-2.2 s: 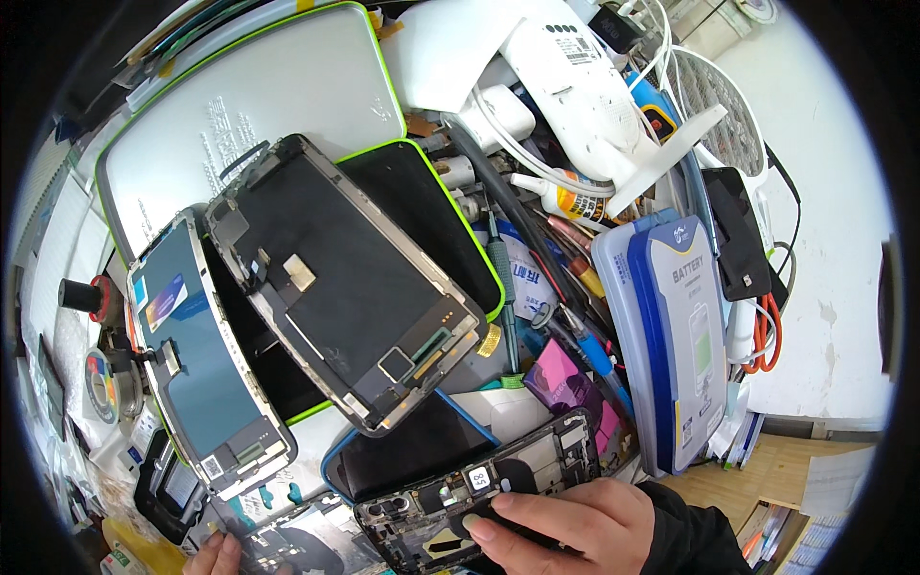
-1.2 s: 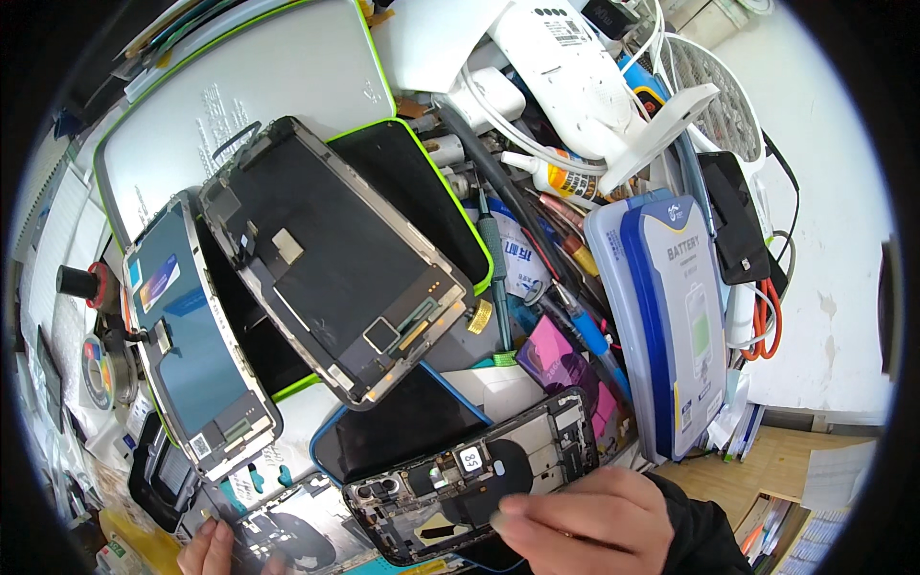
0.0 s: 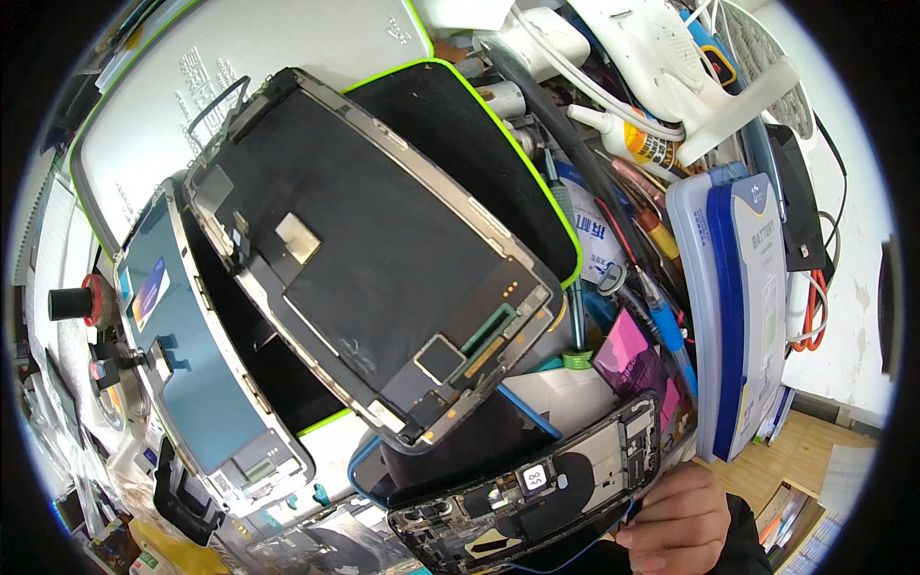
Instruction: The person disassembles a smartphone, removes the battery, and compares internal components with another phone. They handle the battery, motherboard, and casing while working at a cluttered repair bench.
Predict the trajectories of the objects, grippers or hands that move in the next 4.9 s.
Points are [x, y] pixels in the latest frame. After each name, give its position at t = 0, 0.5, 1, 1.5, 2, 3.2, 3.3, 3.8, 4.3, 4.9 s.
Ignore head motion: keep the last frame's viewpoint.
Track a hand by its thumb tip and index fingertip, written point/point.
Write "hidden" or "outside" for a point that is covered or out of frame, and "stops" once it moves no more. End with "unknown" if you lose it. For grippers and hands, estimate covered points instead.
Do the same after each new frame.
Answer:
open phone chassis with white square label: [535, 496] [535, 496] [535, 496] [535, 496] [535, 496] [528, 413] [530, 429] outside outside outside
left hand: outside outside outside [209, 570]/[251, 549] [347, 554]/[218, 543] [308, 553]/[216, 544] outside outside outside outside
right hand: [643, 572]/[644, 558] [637, 571]/[634, 553] [623, 520]/[621, 522] [665, 512]/[671, 527] outside [611, 450]/[563, 420] [611, 468]/[584, 437] outside outside outside

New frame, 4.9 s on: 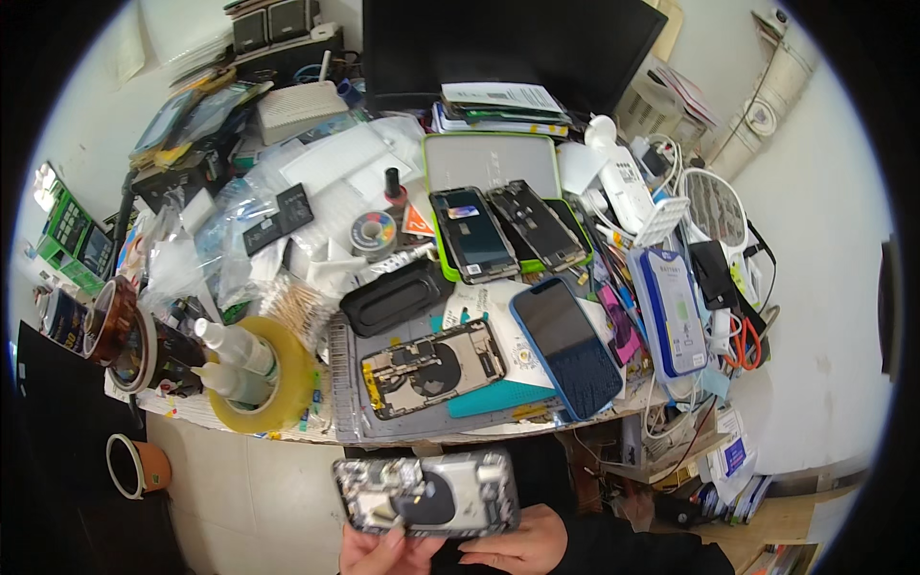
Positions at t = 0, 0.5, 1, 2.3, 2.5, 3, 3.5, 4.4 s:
open phone chassis with white square label: [425, 494] [366, 564] [371, 539] [389, 527] [395, 531] [408, 536] [426, 536] [433, 537]
left hand: [395, 538]/[386, 499] outside/[328, 564] [354, 572]/[344, 528] [417, 566]/[387, 516] [422, 571]/[389, 519] outside/[409, 527] outside/[428, 531] outside/[430, 537]
right hand: [465, 558]/[472, 548] [353, 486]/[334, 471] [446, 511]/[417, 464] [476, 543]/[450, 503] [485, 539]/[459, 504] [499, 545]/[474, 510] [517, 550]/[496, 515] [524, 549]/[503, 511]

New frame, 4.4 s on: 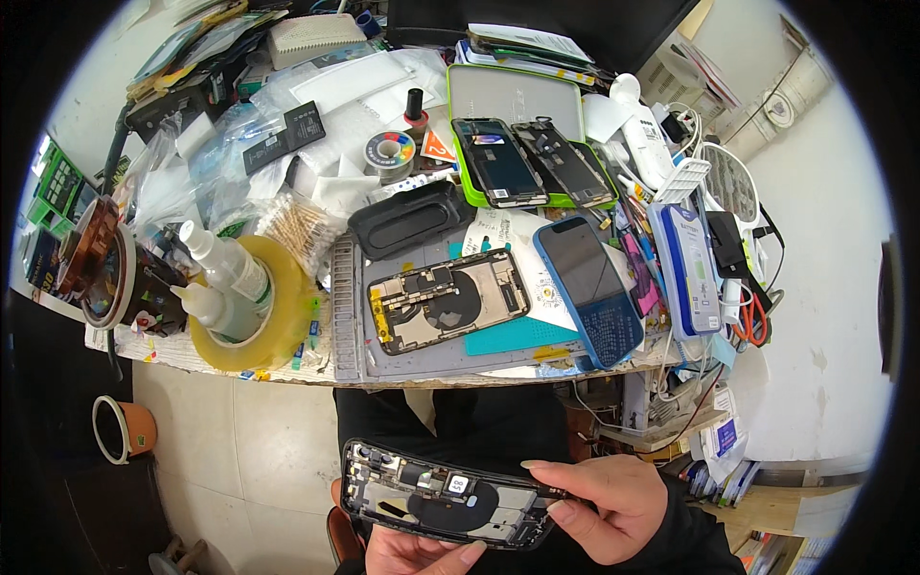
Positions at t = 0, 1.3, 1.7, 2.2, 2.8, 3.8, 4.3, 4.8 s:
open phone chassis with white square label: [448, 496] [446, 504] [444, 502] [442, 499] [443, 476] [460, 453] [454, 468] [455, 475]
left hand: [468, 555]/[441, 496] [460, 561]/[433, 494] [465, 557]/[427, 486] [465, 552]/[431, 493] [457, 529]/[426, 470] [475, 511]/[455, 457] [470, 525]/[457, 478] [472, 528]/[462, 485]
right hand: [552, 509]/[534, 463] [549, 519]/[529, 483] [546, 516]/[528, 480] [537, 514]/[523, 469] [536, 487]/[517, 446] [529, 502]/[519, 490] [520, 520]/[498, 497] [518, 521]/[490, 500]

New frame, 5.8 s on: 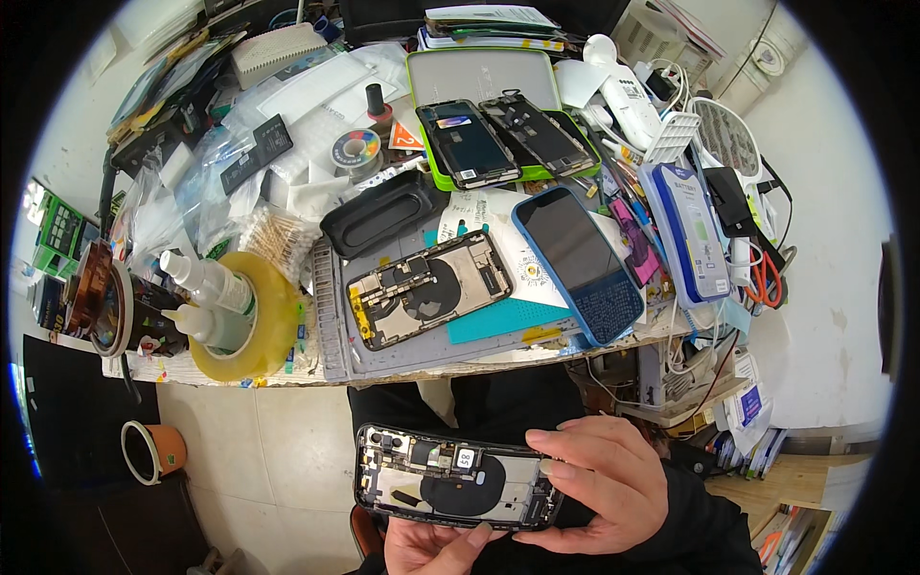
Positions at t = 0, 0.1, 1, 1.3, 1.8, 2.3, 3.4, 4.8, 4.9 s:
open phone chassis with white square label: [459, 479] [458, 478] [462, 472] [455, 470] [438, 442] [405, 438] [434, 449] [444, 454] [444, 454]
left hand: [479, 536]/[446, 484] [479, 536]/[446, 484] [456, 509]/[455, 460] [449, 480]/[453, 450] [438, 448]/[443, 418] [416, 452]/[413, 426] [466, 506]/[451, 454] [471, 514]/[460, 467] [471, 513]/[460, 466]
right hand: [520, 532]/[547, 462] [519, 532]/[547, 462] [524, 527]/[547, 467] [510, 528]/[527, 478] [488, 514]/[501, 436] [450, 388]/[451, 296] [500, 503]/[500, 415] [511, 512]/[517, 422] [510, 511]/[517, 422]

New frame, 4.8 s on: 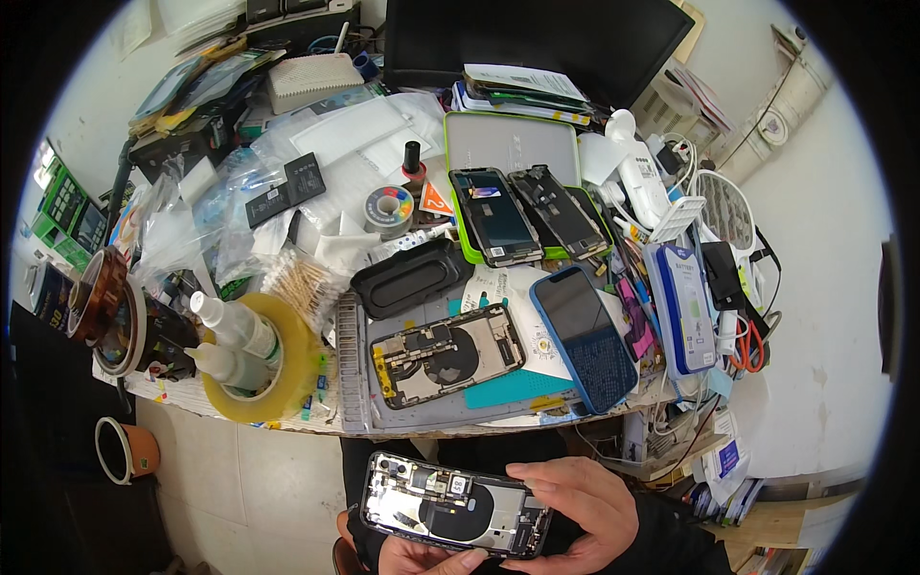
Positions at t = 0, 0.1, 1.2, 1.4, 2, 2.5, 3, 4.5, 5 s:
open phone chassis with white square label: [456, 505] [456, 505] [458, 515] [458, 518] [457, 526] stops
left hand: [473, 556]/[464, 515] [473, 555]/[465, 514] [482, 565]/[475, 531] [481, 568]/[474, 535] outside/[473, 533] outside/[473, 539] outside/[476, 535] [477, 569]/[473, 537] [475, 566]/[475, 540]
right hand: [516, 555]/[536, 483] [515, 555]/[536, 483] [512, 562]/[536, 487] [510, 566]/[535, 491] [511, 572]/[536, 497] [516, 574]/[540, 495] [518, 570]/[537, 494] [514, 564]/[534, 499] [512, 563]/[531, 501]

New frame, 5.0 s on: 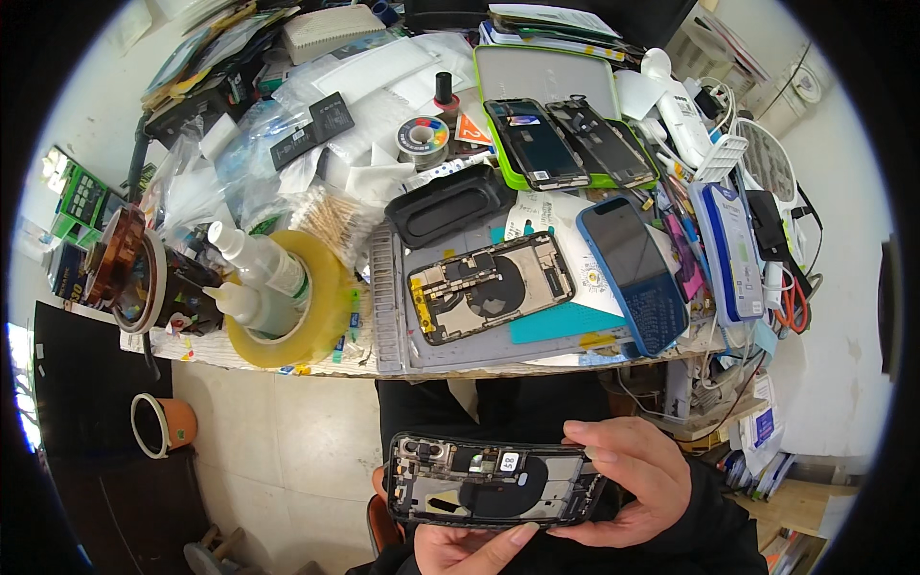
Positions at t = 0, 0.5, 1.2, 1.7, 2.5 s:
open phone chassis with white square label: [499, 482] [501, 465] [497, 350] [511, 282] [503, 278]
smartphone in blue case: [634, 275] [634, 275] [628, 273] [658, 277] [587, 428]
left hand: [513, 526]/[516, 497] [525, 516]/[527, 482] [510, 387]/[501, 351] [528, 299]/[534, 314] [492, 466]/[552, 418]
right hand: [555, 523]/[584, 449] [558, 514]/[588, 433] [614, 349]/[669, 260] [656, 351]/[675, 271] [576, 518]/[620, 398]

